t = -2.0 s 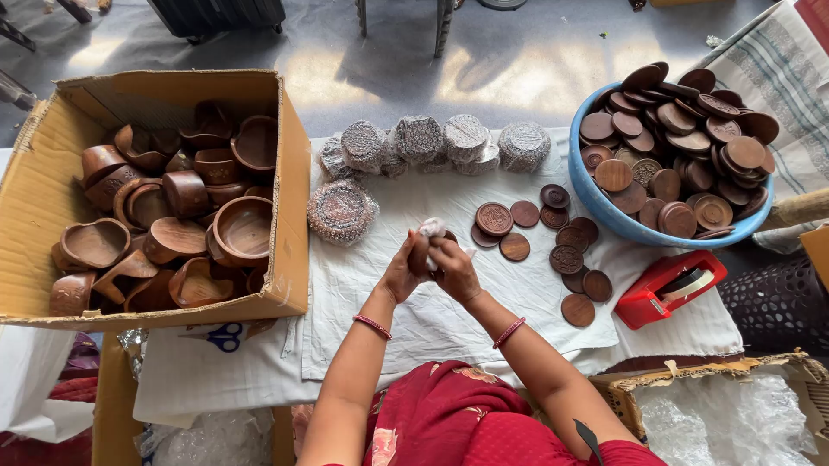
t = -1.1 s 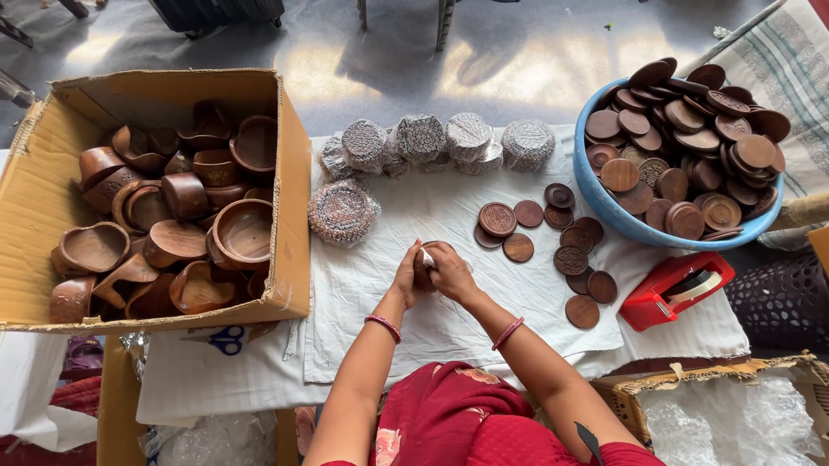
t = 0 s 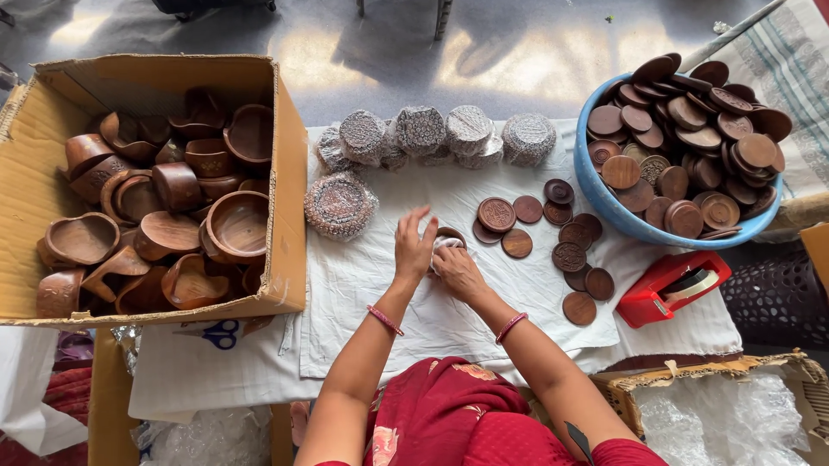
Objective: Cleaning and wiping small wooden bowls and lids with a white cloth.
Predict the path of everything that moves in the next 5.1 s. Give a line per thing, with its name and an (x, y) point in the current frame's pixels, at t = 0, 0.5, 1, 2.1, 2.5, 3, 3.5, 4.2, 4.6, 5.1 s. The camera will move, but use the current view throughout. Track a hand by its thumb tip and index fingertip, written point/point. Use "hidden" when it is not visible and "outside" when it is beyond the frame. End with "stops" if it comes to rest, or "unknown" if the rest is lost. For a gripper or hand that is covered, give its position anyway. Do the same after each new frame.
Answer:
small carved wooden bowl: (447, 246) (451, 252) (456, 246) (422, 244) (414, 252) (416, 251) (416, 252) (416, 251) (414, 247) (420, 251)
white wiping cloth: (447, 246) (442, 253) (445, 248) (434, 244) (424, 260) (428, 247) (447, 257) (423, 253) (431, 233) (437, 236)
left hand: (435, 221)/(428, 210) (441, 454)/(452, 407) outside (410, 223)/(427, 221) (403, 232)/(425, 233) stops
right hand: (430, 272)/(435, 262) (427, 282)/(439, 263) (434, 273)/(438, 253) (421, 252)/(419, 243) (424, 285)/(424, 265) (434, 261)/(424, 247) (444, 249)/(445, 237) (428, 255)/(425, 250) (428, 264)/(421, 247) (444, 247)/(443, 239)

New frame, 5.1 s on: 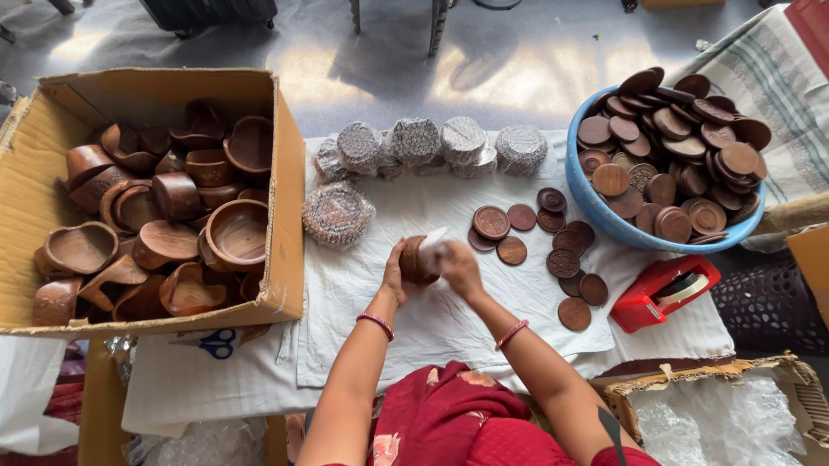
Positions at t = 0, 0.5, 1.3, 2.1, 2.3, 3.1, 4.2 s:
small carved wooden bowl: (417, 260) (419, 256) (429, 262) (438, 258) (431, 256) (434, 262) (426, 260)
white wiping cloth: (433, 245) (431, 235) (436, 234) (450, 237) (441, 242) (446, 239) (442, 244)
left hand: (400, 240)/(423, 242) (409, 237)/(429, 228) (428, 246)/(433, 223) (444, 255)/(437, 222) (432, 252)/(426, 220) (439, 248)/(437, 229) (429, 244)/(433, 227)
right hand: (441, 256)/(439, 248) (425, 249)/(426, 240) (436, 245)/(442, 230) (439, 240)/(449, 228) (434, 246)/(436, 240) (446, 242)/(450, 227) (439, 243)/(446, 237)

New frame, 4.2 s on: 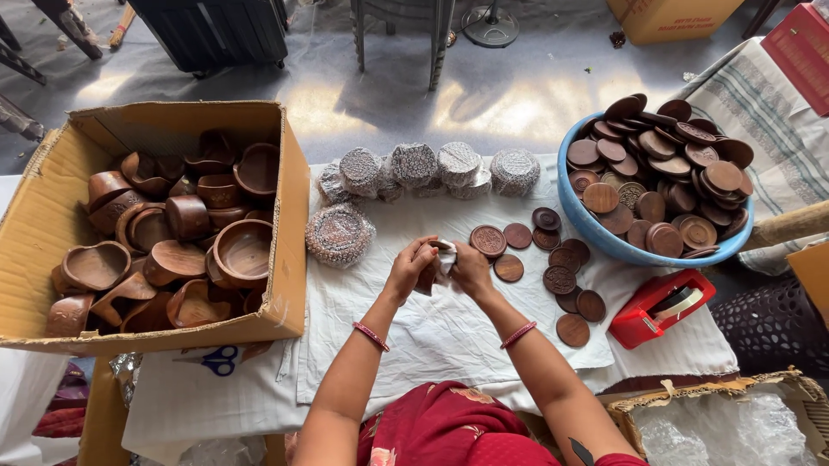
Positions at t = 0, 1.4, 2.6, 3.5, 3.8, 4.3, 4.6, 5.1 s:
white wiping cloth: (446, 256) (419, 267) hidden (451, 273) hidden hidden hidden hidden
left hand: (433, 252)/(436, 238) (407, 258)/(418, 257) (412, 259)/(414, 256) (444, 258)/(437, 241) (437, 256)/(426, 253) (440, 298)/(426, 244) (440, 294)/(432, 243) (441, 295)/(444, 242)
right hand: (443, 255)/(449, 250) (426, 267)/(422, 253) (428, 277)/(417, 268) (448, 261)/(443, 254) (433, 280)/(429, 264) (432, 283)/(425, 271) (432, 273)/(432, 269) (439, 267)/(436, 258)

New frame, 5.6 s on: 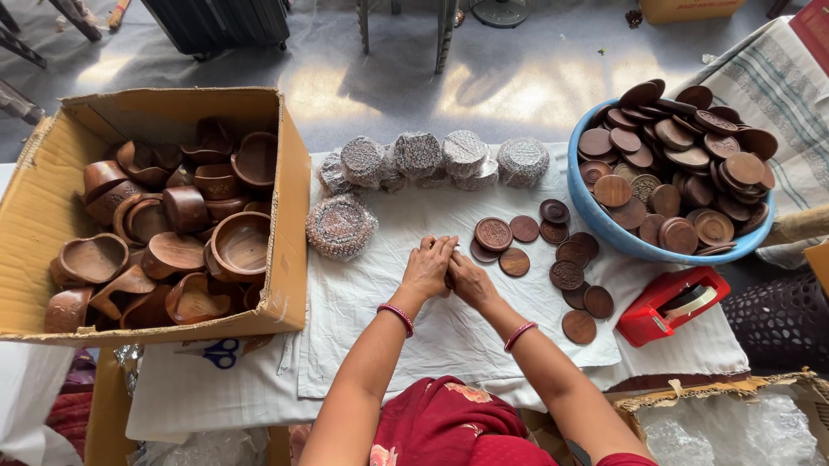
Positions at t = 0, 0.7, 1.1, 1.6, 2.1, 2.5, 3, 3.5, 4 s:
small carved wooden bowl: (448, 268) (424, 266) (434, 260) (419, 271) (421, 275) (422, 280) stops
white wiping cloth: hidden (475, 289) (460, 247) (430, 253) (421, 251) (420, 249) (420, 255) (421, 261) (422, 267)
left hand: (443, 291)/(455, 238) (434, 289)/(424, 250) (421, 252)/(433, 254) (390, 259)/(417, 262) (396, 265)/(413, 263) (397, 268)/(416, 268) stops
right hand: (448, 273)/(444, 254) (473, 270)/(467, 269) (453, 254)/(451, 250) (425, 258)/(433, 234) (413, 254)/(415, 242) (414, 254)/(416, 237) (414, 258)/(418, 246) (408, 255)/(415, 236) (415, 266)/(421, 240)

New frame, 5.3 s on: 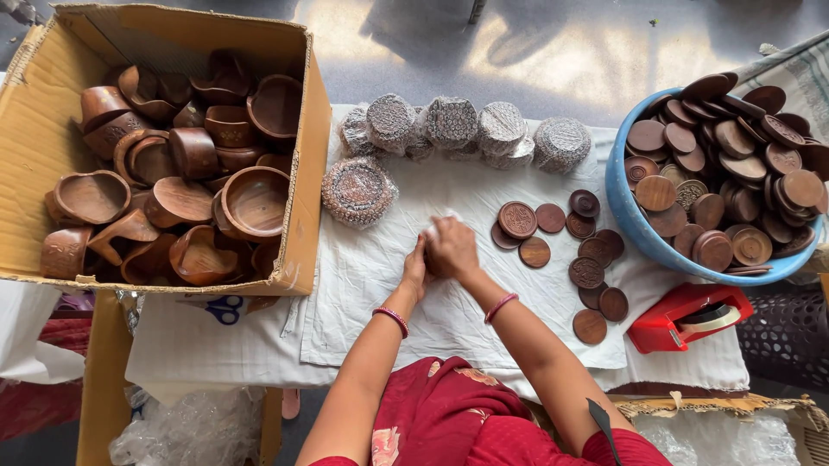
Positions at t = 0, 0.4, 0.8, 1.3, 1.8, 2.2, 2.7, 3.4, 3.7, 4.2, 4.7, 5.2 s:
small carved wooden bowl: (437, 255) (439, 254) (432, 256) (441, 260) (442, 254) (439, 253) (437, 258) (438, 254) (443, 250) (443, 249) (439, 254) (451, 236)
white wiping cloth: (440, 224) (436, 225) (435, 226) (448, 233) (455, 229) (438, 217) (448, 222) (452, 215) (461, 225) (466, 236) (472, 247) (477, 258)
left hand: (420, 235)/(437, 239) (420, 235)/(438, 237) (420, 238)/(439, 239) (423, 234)/(439, 238) (422, 234)/(441, 236) (420, 233)/(438, 237) (417, 238)/(437, 236) (421, 232)/(440, 236) (423, 234)/(442, 236) (420, 231)/(440, 233) (417, 234)/(438, 236) (452, 234)/(424, 216)
right hand: (427, 232)/(433, 216) (427, 229)/(433, 219) (412, 253)/(417, 228) (427, 265)/(431, 238) (451, 240)/(448, 222) (430, 228)/(430, 217) (421, 250)/(420, 233) (428, 230)/(432, 216) (449, 240)/(451, 222) (442, 218)/(441, 213) (432, 224)/(433, 216) (484, 216)/(459, 221)

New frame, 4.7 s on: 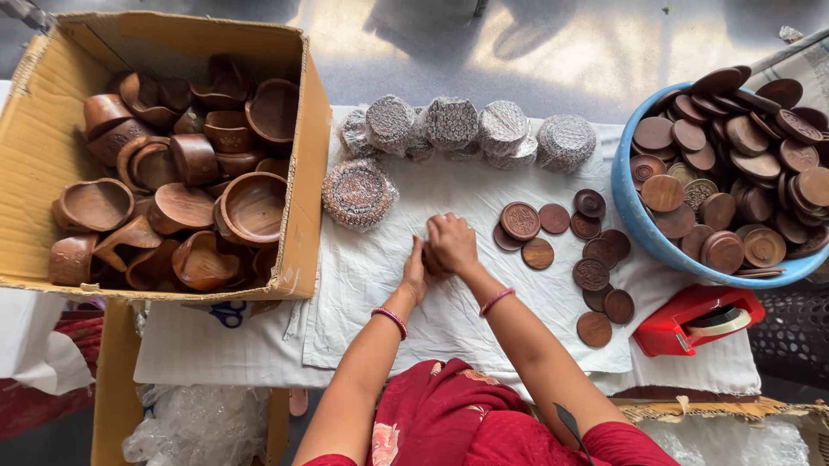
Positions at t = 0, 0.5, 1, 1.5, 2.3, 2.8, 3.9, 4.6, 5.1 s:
small carved wooden bowl: (438, 255) (449, 239) (451, 260) (449, 251) (447, 246) (434, 232) stops
white wiping cloth: (470, 249) (475, 260) (437, 276) (452, 264) (587, 210) (672, 224) (693, 263) (675, 256) (597, 295)
striped light brown wooden lid: (662, 193) (662, 193) (662, 193) (662, 193) (662, 193) (669, 189) (562, 237) stops
dark brown wooden lid: hidden hidden hidden hidden hidden hidden hidden (711, 221) (508, 274)
left hand: (415, 236)/(438, 238) (449, 236)/(422, 218) (435, 237)/(451, 242) (433, 233)/(447, 226) (439, 225)/(440, 228) (445, 231)/(432, 221) (451, 240)/(434, 228) (451, 241)/(432, 231) (448, 261)/(443, 248)
right hand: (429, 225)/(431, 217) (481, 218)/(457, 222) (440, 283)/(432, 266) (433, 280)/(453, 243) (590, 204)/(603, 208) (668, 190)/(702, 198) (689, 236)/(752, 233) (690, 225)/(724, 212) (588, 280)/(611, 248)

